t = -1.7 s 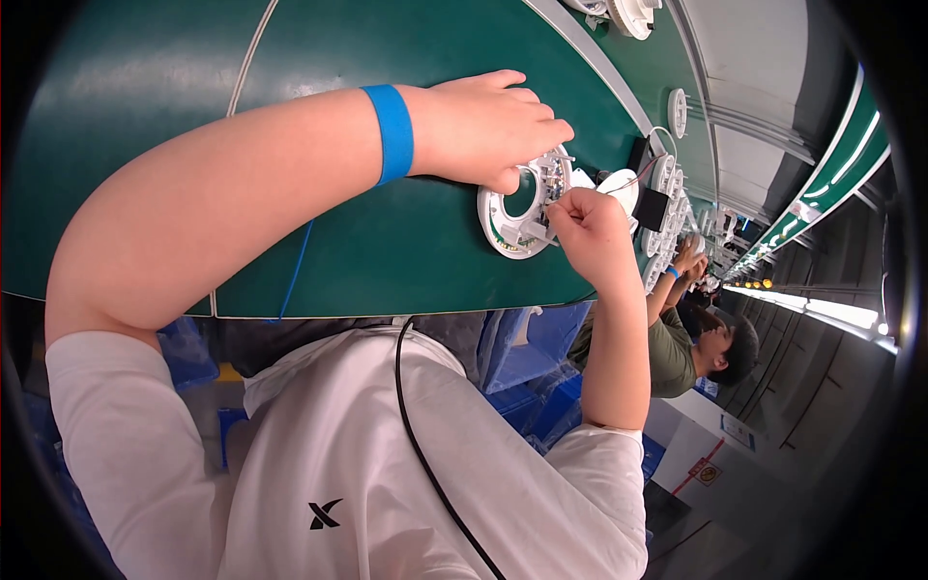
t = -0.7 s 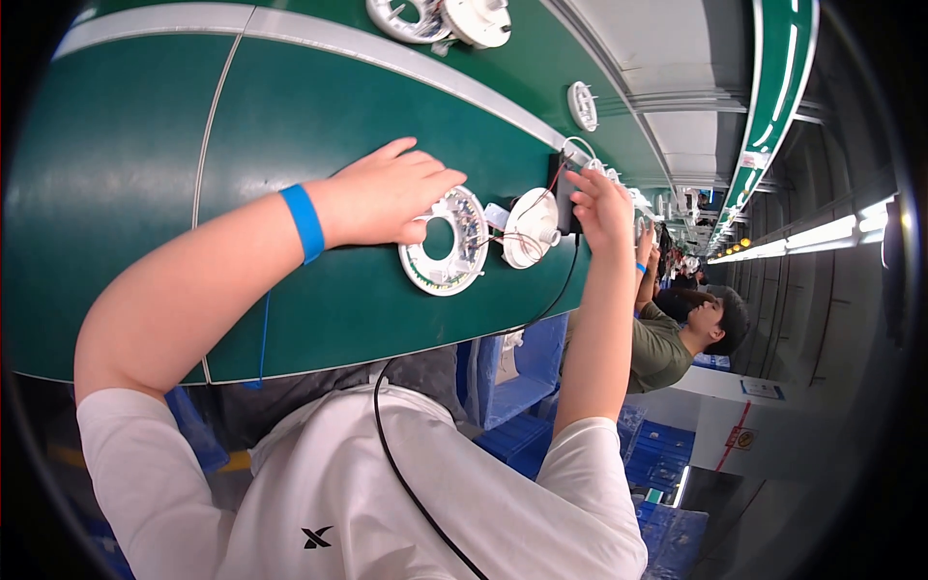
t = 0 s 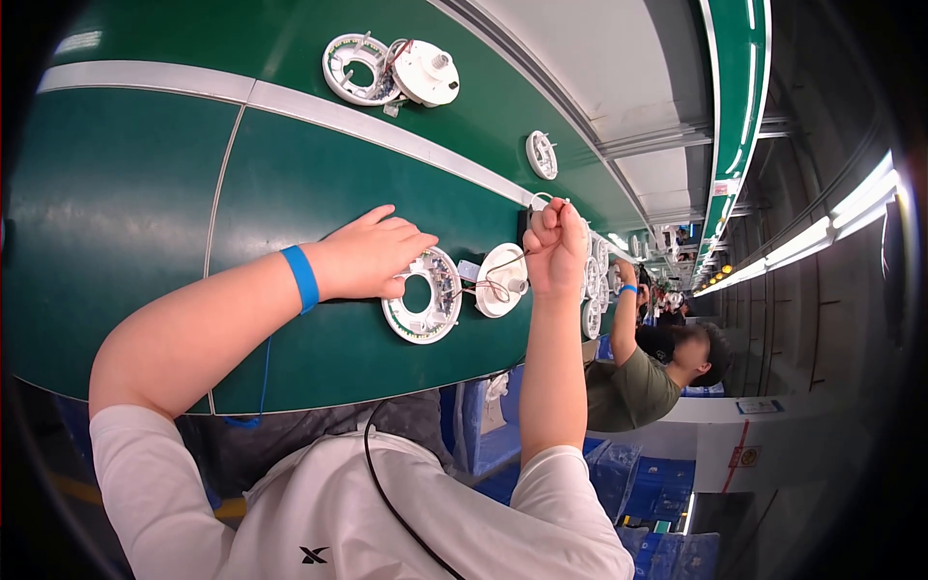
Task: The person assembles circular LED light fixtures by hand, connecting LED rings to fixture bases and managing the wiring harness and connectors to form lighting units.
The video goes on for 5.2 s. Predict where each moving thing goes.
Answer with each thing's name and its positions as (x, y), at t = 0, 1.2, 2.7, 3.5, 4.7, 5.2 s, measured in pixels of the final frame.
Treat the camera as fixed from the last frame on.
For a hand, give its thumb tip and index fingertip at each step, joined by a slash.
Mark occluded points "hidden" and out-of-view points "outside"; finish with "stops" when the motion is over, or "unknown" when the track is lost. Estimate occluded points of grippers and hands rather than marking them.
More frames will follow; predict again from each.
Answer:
white LED ring with circuit board: (420, 294) (426, 296) (426, 292) (401, 90) (388, 68) (388, 68)
white round fixture base with wires: (502, 280) (502, 280) (501, 280) (468, 102) (456, 98) (456, 98)
white LED ring with circuit board: (541, 155) (541, 155) (541, 155) (541, 155) (538, 153) (553, 292)
left hand: (397, 286)/(430, 242) (404, 279)/(437, 242) (381, 273)/(370, 255) (324, 51)/(313, 48) (302, 106)/(266, 61) (373, 267)/(383, 220)
right hand: (568, 207)/(556, 206) (455, 276)/(466, 282) (503, 310)/(500, 303) (448, 116)/(440, 118) (481, 150)/(478, 155) (450, 229)/(448, 226)

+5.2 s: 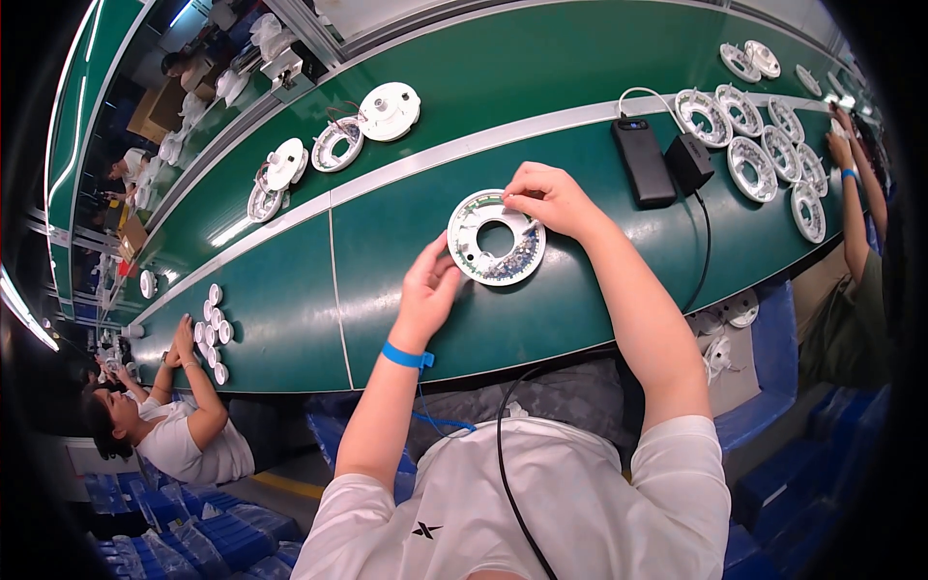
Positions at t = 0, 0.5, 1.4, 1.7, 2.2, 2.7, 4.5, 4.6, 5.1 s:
white LED ring with circuit board: (496, 238) (561, 260) (577, 252) (576, 253) (589, 257) (589, 261) (588, 236) stops
white round fixture base with wires: hidden hidden hidden hidden hidden hidden (700, 387) (710, 382) (727, 385)
left hand: (455, 272)/(445, 230) (526, 354)/(544, 321) (533, 313)/(542, 285) (534, 317)/(541, 292) (546, 287)/(567, 269) (565, 281)/(573, 269) (562, 245)/(566, 237) (562, 244)/(567, 237) (568, 239)/(568, 234)
right hand: (511, 202)/(507, 201) (516, 254)/(509, 248) (555, 216)/(551, 214) (559, 226)/(555, 224) (556, 230)/(549, 229) (552, 237)/(552, 239) (705, 401)/(703, 397) (715, 398)/(712, 394) (730, 401)/(729, 396)

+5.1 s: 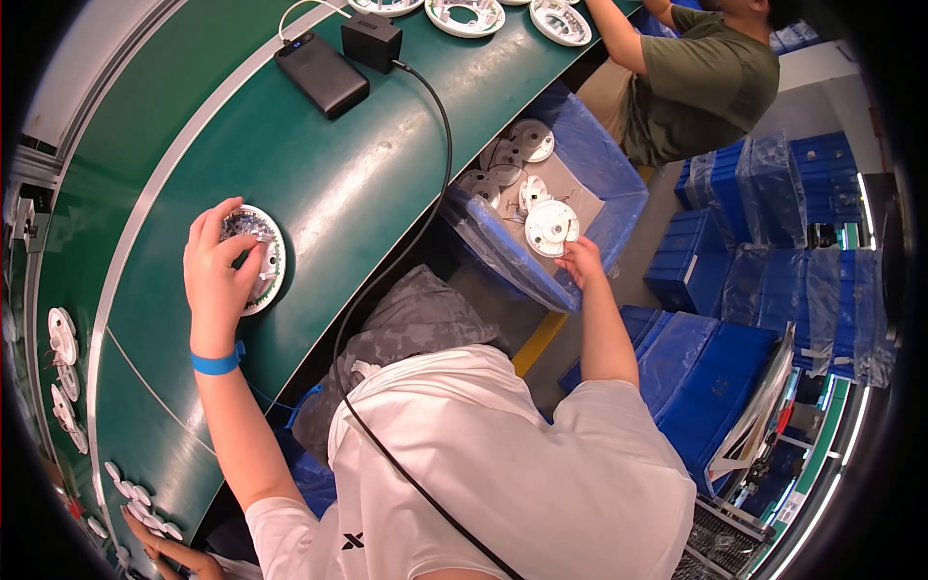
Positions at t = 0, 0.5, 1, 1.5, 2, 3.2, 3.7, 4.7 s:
white LED ring with circuit board: (249, 260) (246, 261) (240, 264) (238, 264) (242, 264) (224, 268) stops
white round fixture base with wires: (551, 228) (530, 244) (527, 248) (526, 246) (563, 228) (371, 236) (306, 228) (277, 303)
left hand: (252, 248)/(249, 245) (249, 249)/(245, 245) (244, 252)/(240, 249) (243, 253)/(238, 248) (245, 249)/(241, 247) (333, 270)/(314, 246) (297, 258)/(293, 222) (270, 312)/(272, 305)
right hand: (563, 242)/(560, 237) (540, 256)/(538, 251) (542, 235)/(539, 237) (537, 238)/(538, 242) (580, 224)/(576, 225) (420, 266)/(407, 249) (308, 292)/(262, 261) (279, 189)/(178, 109)

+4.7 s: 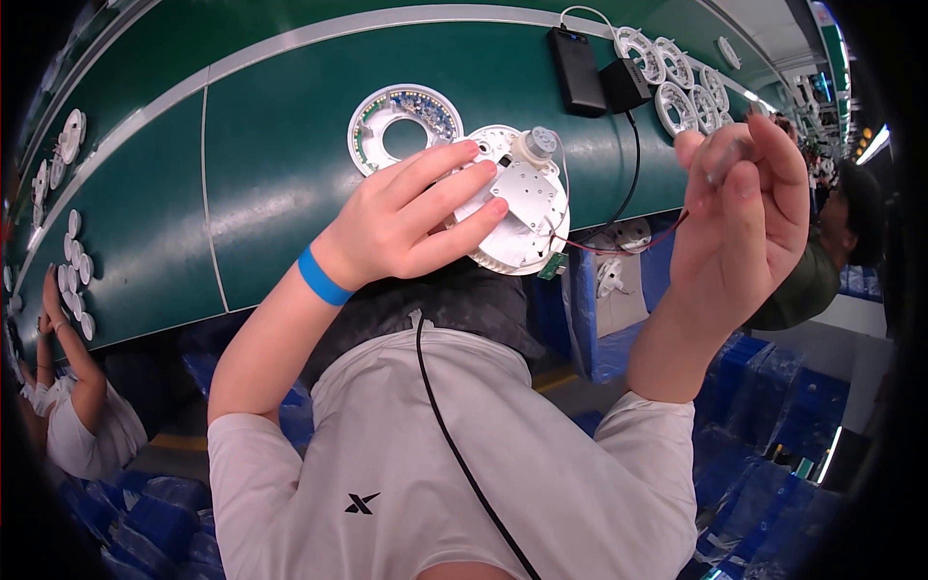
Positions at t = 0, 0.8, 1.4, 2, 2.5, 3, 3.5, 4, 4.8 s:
white LED ring with circuit board: (406, 136) (406, 136) (406, 136) (406, 136) (406, 136) (406, 136) (406, 140) (414, 148) (413, 159)
white round fixture base with wires: (509, 200) (525, 223) (539, 188) (540, 192) (556, 165) (545, 168) (516, 130) (512, 127) (515, 121)
left hand: (455, 203)/(496, 198) (483, 240)/(507, 236) (475, 198)/(502, 180) (493, 200)/(530, 182) (521, 192)/(538, 125) (548, 238)/(529, 184) (396, 191)/(363, 125) (395, 197)/(404, 83) (386, 190)/(408, 90)
right hand: (742, 172)/(752, 106) (713, 377)/(674, 320) (644, 248)/(622, 197) (598, 217)/(615, 213) (611, 199)/(636, 135) (538, 135)/(516, 135) (507, 106)/(474, 110) (569, 119)/(565, 111) (510, 68)/(512, 55)

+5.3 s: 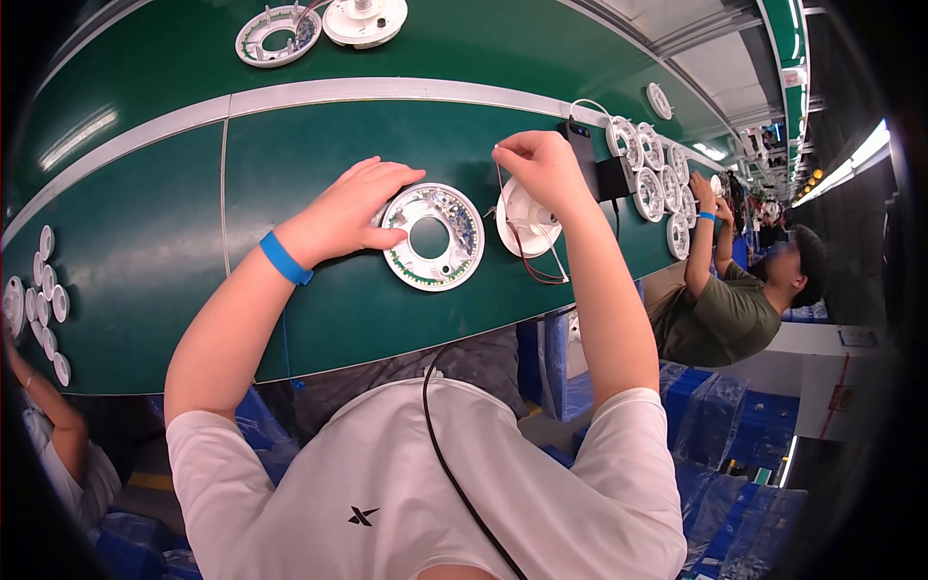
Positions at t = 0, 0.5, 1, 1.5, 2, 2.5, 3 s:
white LED ring with circuit board: (432, 236) (435, 236) (441, 236) (449, 236) stops
left hand: (400, 237)/(422, 177) (403, 226)/(420, 192) (412, 225)/(428, 191) (417, 226)/(432, 193) stops
right hand: (501, 151)/(507, 149) (493, 155)/(495, 155) (478, 202)/(480, 200) (472, 201)/(480, 204) stops

